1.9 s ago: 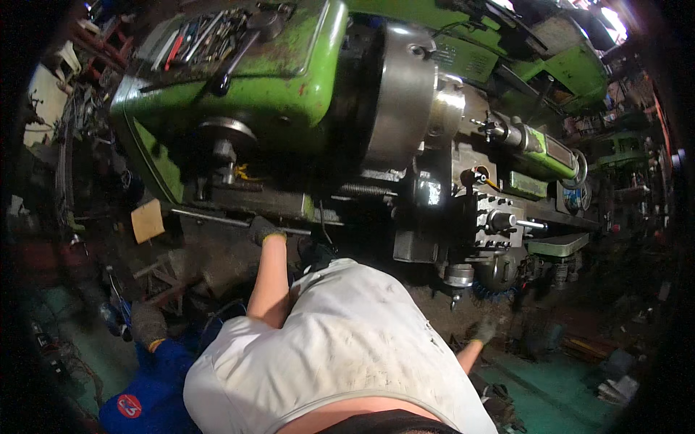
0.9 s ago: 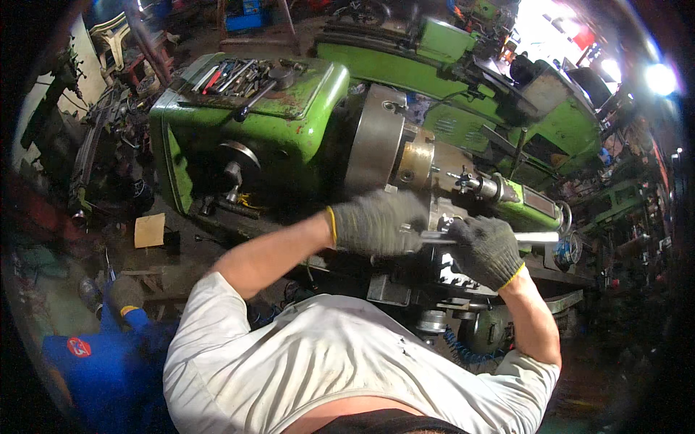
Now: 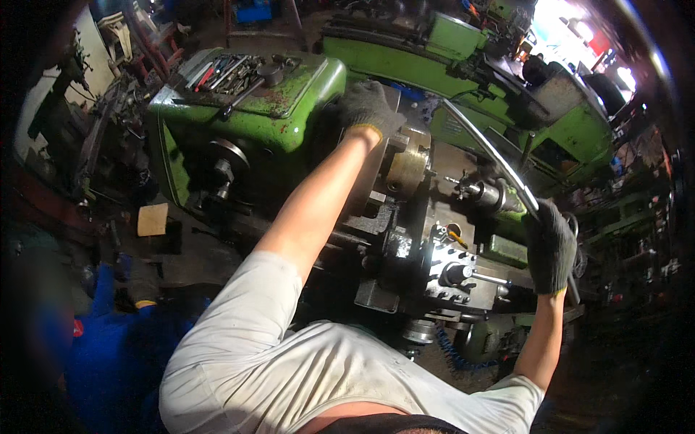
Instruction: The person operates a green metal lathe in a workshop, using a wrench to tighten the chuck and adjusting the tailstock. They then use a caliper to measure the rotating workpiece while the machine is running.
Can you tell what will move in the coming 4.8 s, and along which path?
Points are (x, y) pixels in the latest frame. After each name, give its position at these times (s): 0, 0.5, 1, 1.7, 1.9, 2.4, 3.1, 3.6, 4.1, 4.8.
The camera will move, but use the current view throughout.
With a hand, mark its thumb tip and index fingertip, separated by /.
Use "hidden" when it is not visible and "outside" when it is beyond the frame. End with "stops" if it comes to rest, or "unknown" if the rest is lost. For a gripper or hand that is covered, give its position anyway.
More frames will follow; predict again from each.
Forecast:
chuck wrench with long steel pipe handle: (519, 187) (492, 150) (475, 152) (474, 149) (519, 172) (593, 296) (566, 363) (554, 373) (545, 382) (542, 377)
blue air blow gun with coiled hose: (106, 258) (106, 258) (106, 258) (106, 258) (106, 258) (350, 311) (354, 288) (421, 340) (529, 294) (499, 260)
left hand: (398, 111)/(369, 80) (385, 160)/(355, 117) (383, 186)/(346, 139) (377, 175)/(343, 131) (312, 220)/(294, 199) (353, 294)/(350, 296) (378, 303)/(378, 294) (455, 312)/(475, 299) (521, 215)/(534, 196) (503, 215)/(492, 207)
right hand: (530, 218)/(538, 203) (493, 166)/(500, 162) (472, 161)/(481, 159) (471, 161)/(476, 146) (528, 210)/(531, 196) (566, 338)/(574, 332) (550, 377)/(553, 372) (535, 389)/(539, 385) (525, 399)/(530, 397) (518, 399)/(525, 397)

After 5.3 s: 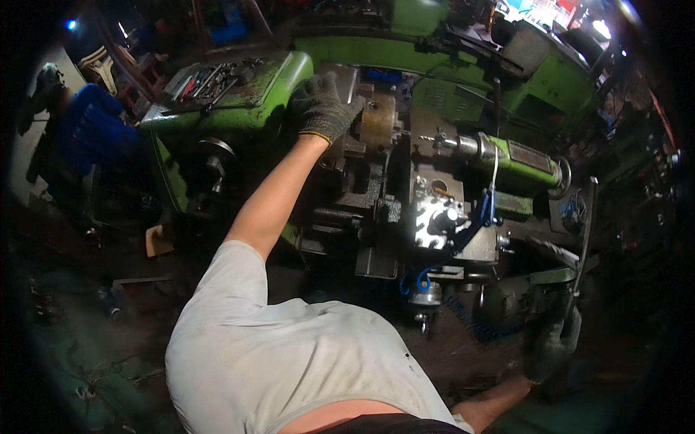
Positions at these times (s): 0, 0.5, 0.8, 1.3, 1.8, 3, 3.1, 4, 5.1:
chuck wrench with long steel pipe handle: (578, 277) (429, 88) (408, 87) (415, 109) (396, 123) (446, 102) (441, 97) (378, 67) hidden
round steel lathe chuck with brass-coloured jaws: (350, 111) (340, 110) (344, 127) stops
small bored steel sleeve: (403, 134) (403, 134) (403, 134) hidden hidden hidden hidden (398, 133) (372, 189)
left hand: (360, 102)/(330, 72) (354, 109)/(327, 74) (365, 91)/(347, 56) (365, 83)/(364, 71) (399, 85)/(399, 84) (403, 93)/(404, 81) (400, 93)/(403, 80) (380, 87)/(379, 59) (397, 86)/(392, 64)
right hand: (559, 315)/(563, 301) (430, 101)/(439, 92) (417, 101)/(426, 96) (452, 150)/(446, 124) (383, 198)/(398, 164) (492, 133)/(499, 124) (486, 124)/(494, 113) (404, 130)/(400, 129) (353, 200)/(361, 187)

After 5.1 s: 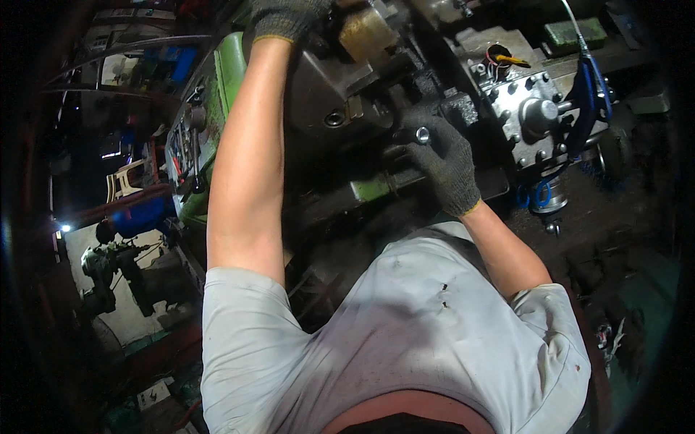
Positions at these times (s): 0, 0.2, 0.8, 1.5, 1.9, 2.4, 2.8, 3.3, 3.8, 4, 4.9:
small bored steel sleeve: (422, 135) (394, 163) (382, 172) (392, 177) (395, 174) (400, 181) (410, 156) (435, 144) (442, 144) (426, 151) (414, 185)
right hand: (411, 149)/(409, 125) (387, 175)/(383, 150) (377, 179)/(372, 161) (388, 189)/(384, 168) (390, 186)/(383, 167) (396, 195)/(384, 180) (428, 151)/(409, 139) (448, 145)/(425, 139) (444, 153)/(422, 147) (448, 147)/(428, 139) (409, 189)/(402, 182)

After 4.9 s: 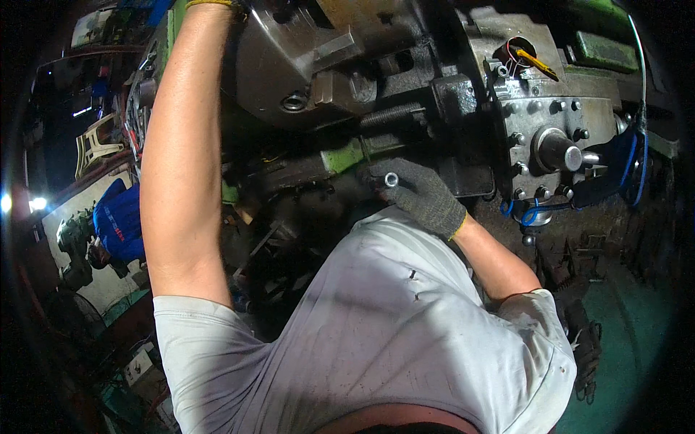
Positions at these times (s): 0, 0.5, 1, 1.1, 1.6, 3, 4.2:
small bored steel sleeve: (391, 180) (394, 184) (395, 189) (396, 191) (445, 91) hidden hidden
right hand: (385, 185)/(378, 173) (388, 187)/(380, 176) (387, 199)/(378, 180) (391, 194)/(380, 180) (435, 123)/(440, 100) unknown

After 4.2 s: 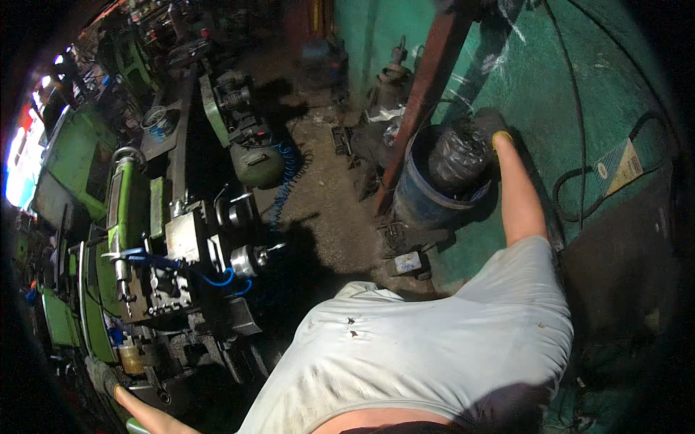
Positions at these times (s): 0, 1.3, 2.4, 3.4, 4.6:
chuck wrench with long steel pipe handle: (82, 304) (71, 319) (80, 319) (82, 325) (86, 321)
left hand: (91, 362)/(87, 360) (89, 378)/(84, 377) (92, 353)/(94, 361) (93, 350)/(91, 356) (102, 364)/(99, 370)
right hand: (471, 122)/(475, 121) (466, 149)/(466, 148) (288, 158)/(276, 151) (198, 328)/(191, 321) (113, 339)/(112, 348)

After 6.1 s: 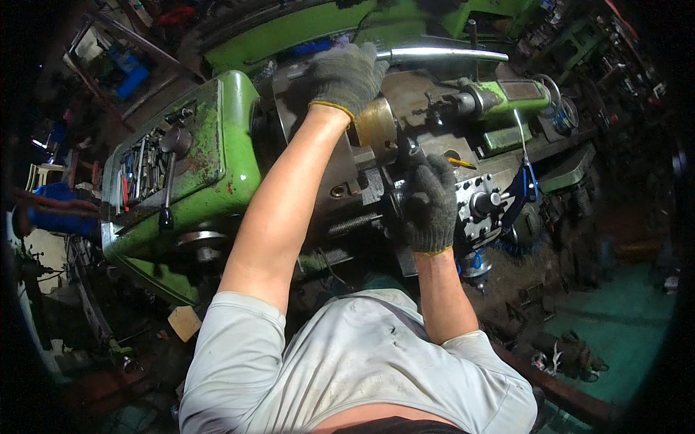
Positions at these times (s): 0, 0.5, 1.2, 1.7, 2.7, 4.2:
chuck wrench with long steel pipe handle: (418, 52) (412, 49) (426, 88) (415, 67) (410, 134) (260, 100)
small dark steel sleeve blank: (414, 152) (418, 118) hidden hidden hidden hidden
left hand: (380, 64)/(365, 57) (368, 70)/(352, 65) (364, 101)/(363, 86) (372, 81)/(363, 68) (357, 62)/(359, 54) (373, 59)/(377, 40)
right hand: (423, 170)/(424, 153) (422, 123)/(437, 116) (406, 119)/(416, 115) (398, 120)/(405, 114) (397, 119)/(400, 115) (394, 118)/(393, 113)

